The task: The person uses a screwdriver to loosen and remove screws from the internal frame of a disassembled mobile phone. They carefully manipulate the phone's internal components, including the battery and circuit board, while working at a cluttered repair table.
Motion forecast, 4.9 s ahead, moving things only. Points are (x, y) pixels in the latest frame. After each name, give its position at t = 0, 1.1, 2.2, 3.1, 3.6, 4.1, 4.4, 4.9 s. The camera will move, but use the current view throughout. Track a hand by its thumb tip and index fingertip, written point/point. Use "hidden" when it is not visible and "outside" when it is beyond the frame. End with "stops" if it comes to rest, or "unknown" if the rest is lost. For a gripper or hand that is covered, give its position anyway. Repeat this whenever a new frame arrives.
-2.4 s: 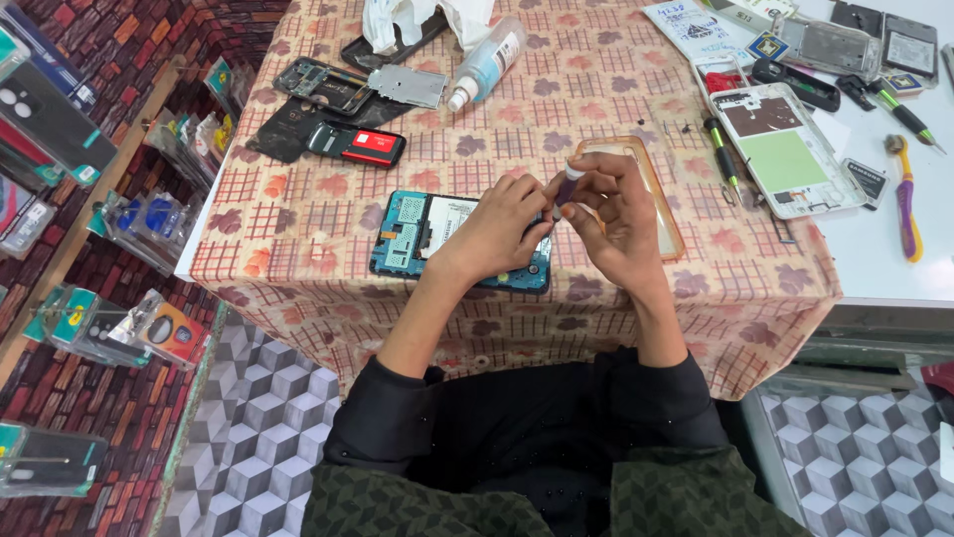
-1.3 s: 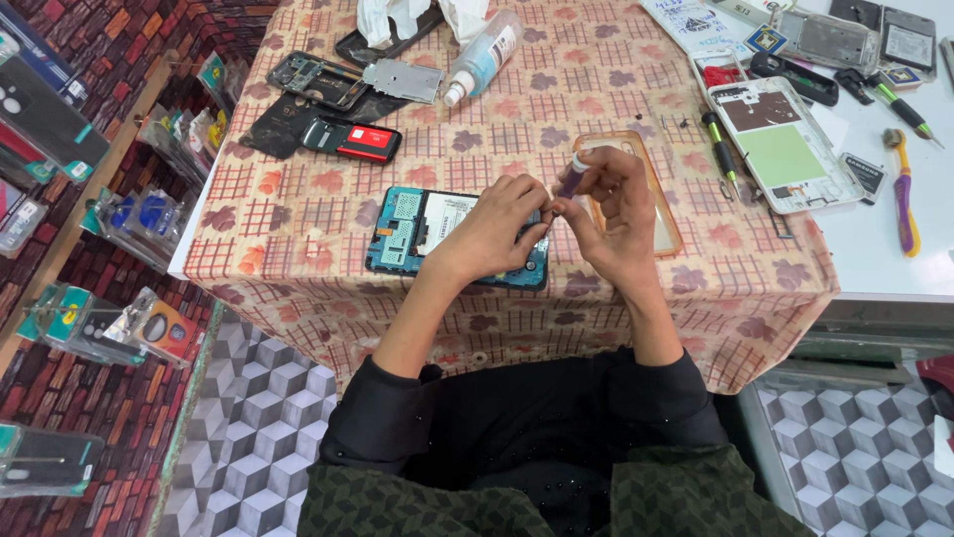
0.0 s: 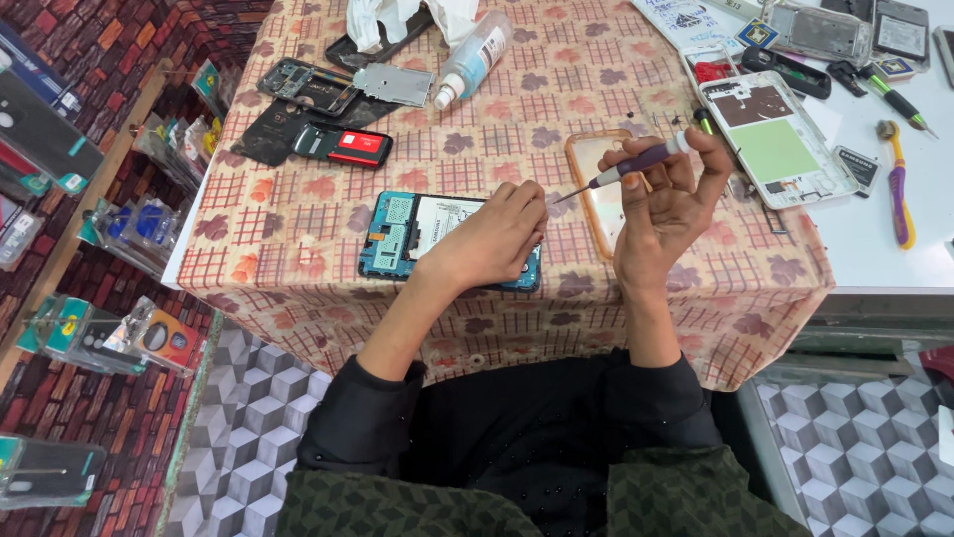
purple-handled screwdriver: (626, 167) (760, 182) (754, 192) (729, 203) (719, 203) (714, 208) (720, 191) (715, 191)
opened teal smartphone with white battery: (449, 242) (457, 235) (460, 237) (449, 242) (506, 247) stops
left hand: (538, 235)/(538, 220) (600, 233)/(601, 218) (451, 287)/(432, 201) (411, 263)/(390, 219) (469, 274)/(453, 221) (481, 284)/(463, 219) (479, 281)/(463, 223) (506, 289)/(495, 239)
right hand: (626, 171)/(686, 141) (754, 176)/(832, 168) (752, 187)/(822, 178) (736, 197)/(800, 183) (728, 193)/(794, 182) (737, 193)/(753, 170) (711, 200)/(810, 169) (701, 200)/(778, 168)

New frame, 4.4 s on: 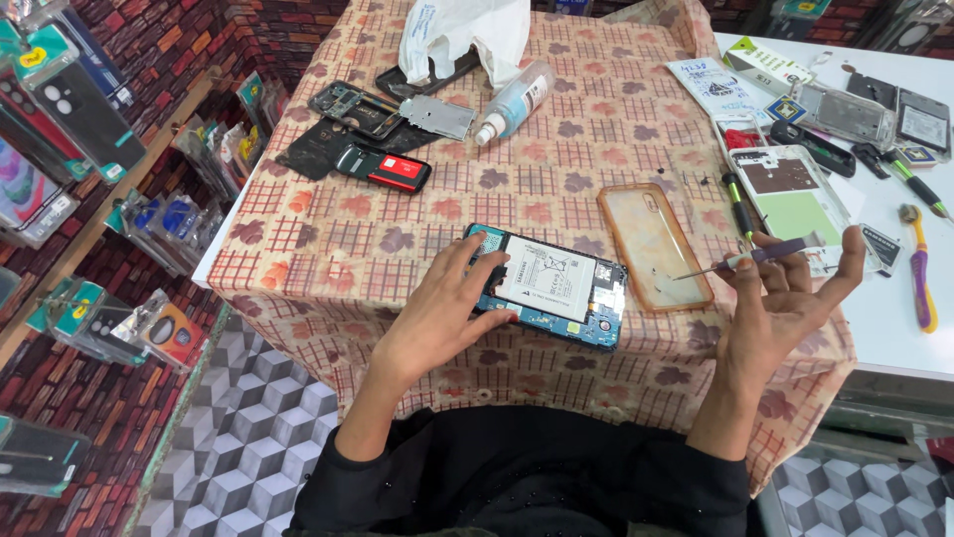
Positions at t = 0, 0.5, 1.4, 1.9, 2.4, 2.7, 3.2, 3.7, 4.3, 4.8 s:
purple-handled screwdriver: (753, 257) (748, 256) (706, 255) (687, 257) (687, 257) (688, 257) (687, 257) (685, 259) (654, 247) (663, 246)
left hand: (510, 315)/(500, 256) (536, 326)/(531, 275) (593, 349)/(597, 304) (603, 354)/(598, 295) stops
right hand: (744, 264)/(843, 246) (734, 262)/(813, 242) (699, 258)/(771, 228) (680, 259)/(754, 225) (677, 261)/(747, 228) (677, 261)/(749, 229) (676, 261)/(748, 228) (673, 267)/(740, 239) (628, 262)/(683, 216) (637, 260)/(698, 213)

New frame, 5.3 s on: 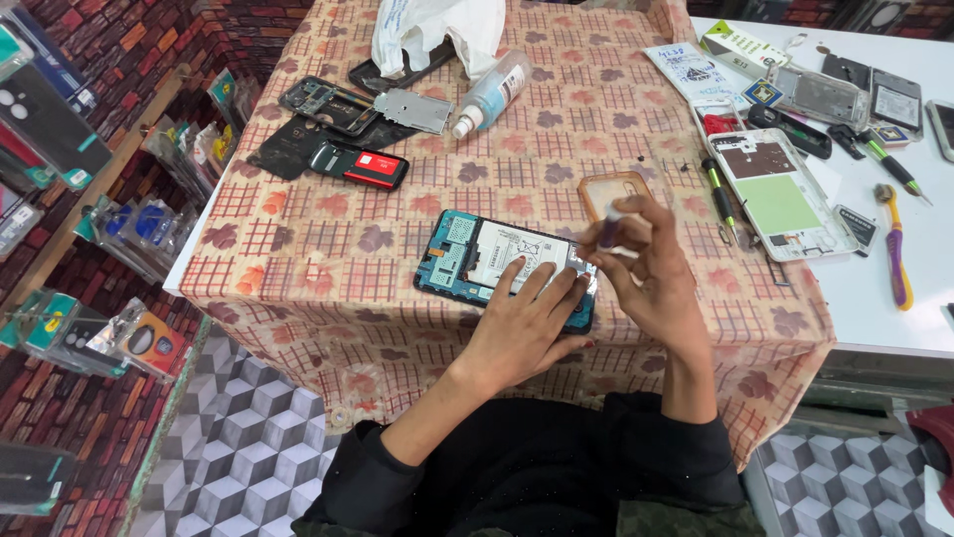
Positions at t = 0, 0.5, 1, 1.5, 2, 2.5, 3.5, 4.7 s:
purple-handled screwdriver: (607, 237) (619, 240) (620, 236) (633, 228) (602, 237) (688, 238) (693, 232) (660, 255)
right hand: (592, 256)/(618, 203) (600, 262)/(638, 212) (629, 244)/(648, 200) (609, 242)/(659, 195) (590, 253)/(613, 208) (677, 237)/(752, 218) (680, 228)/(751, 214) (642, 252)/(717, 235)

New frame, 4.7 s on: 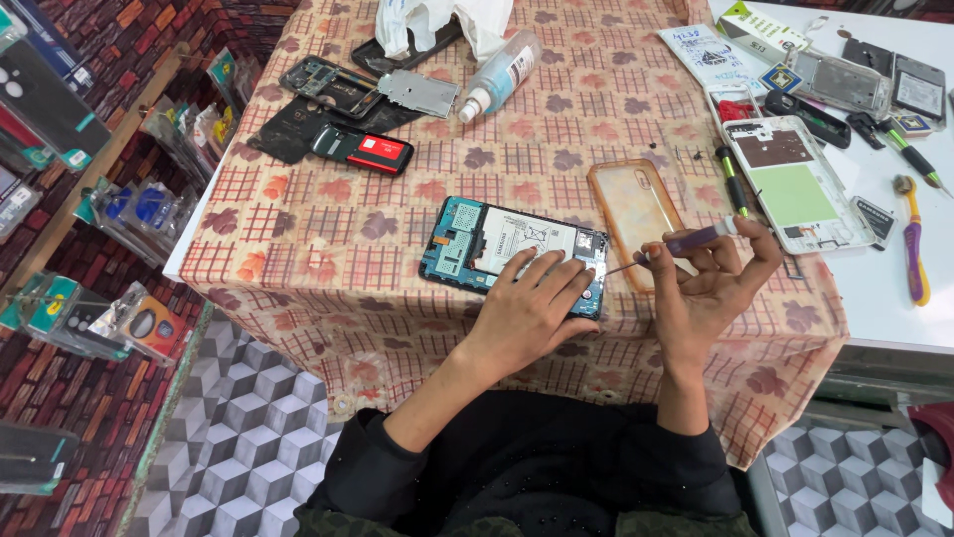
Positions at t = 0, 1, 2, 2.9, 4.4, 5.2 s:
right hand: (657, 244)/(736, 227) (657, 242)/(735, 228) (650, 243)/(732, 239) (648, 247)/(731, 243) (659, 250)/(740, 249) (658, 246)/(734, 236)

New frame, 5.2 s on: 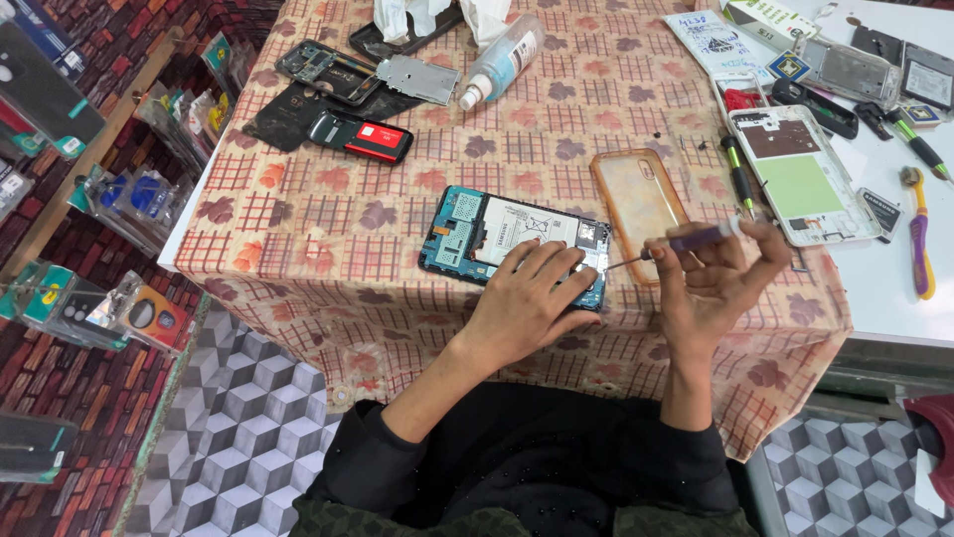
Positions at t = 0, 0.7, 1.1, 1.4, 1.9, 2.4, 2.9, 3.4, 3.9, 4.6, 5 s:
purple-handled screwdriver: (678, 245) (657, 238) (653, 252) (642, 266) (647, 252) (689, 246) (721, 263) (768, 249) (743, 240) stops
opened teal smartphone with white battery: (514, 248) (514, 247) (514, 247) (515, 249) (515, 248) (516, 249) (511, 254) (507, 241) (517, 218) (521, 224) (527, 222)
left hand: (596, 321)/(589, 271) (595, 319)/(587, 271) (594, 318)/(588, 269) (595, 318)/(588, 270) (590, 317)/(589, 269) (592, 314)/(589, 272) (556, 270)/(554, 268) (499, 284)/(487, 235) (538, 295)/(512, 238) (519, 304)/(498, 287) (542, 308)/(518, 293)
right hand: (662, 238)/(740, 229) (635, 246)/(698, 214) (637, 266)/(689, 236) (629, 286)/(676, 264) (628, 261)/(688, 238) (660, 260)/(713, 238) (689, 263)/(795, 265) (743, 255)/(841, 255) (716, 250)/(812, 231) stops

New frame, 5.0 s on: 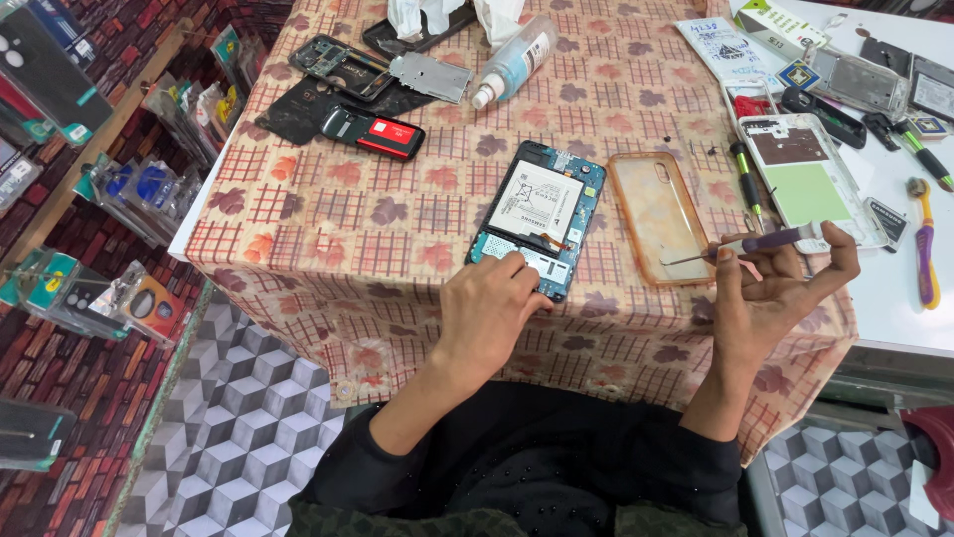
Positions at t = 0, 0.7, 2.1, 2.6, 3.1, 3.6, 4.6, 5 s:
purple-handled screwdriver: (748, 246) (671, 249) (632, 249) (605, 266) (586, 281) (612, 267) (737, 228) (748, 227)
left hand: (549, 307)/(527, 291) (528, 301)/(530, 289) (520, 295)/(532, 290) (518, 295)/(533, 288) (519, 297)/(533, 287) (515, 297)/(530, 285) (521, 298)/(531, 292) (525, 294)/(527, 292)
right hand: (724, 253)/(818, 238) (649, 252)/(739, 227) (605, 261)/(686, 217) (596, 281)/(637, 241) (574, 296)/(606, 274) (588, 276)/(658, 251) (713, 234)/(809, 231) (727, 237)/(810, 223)

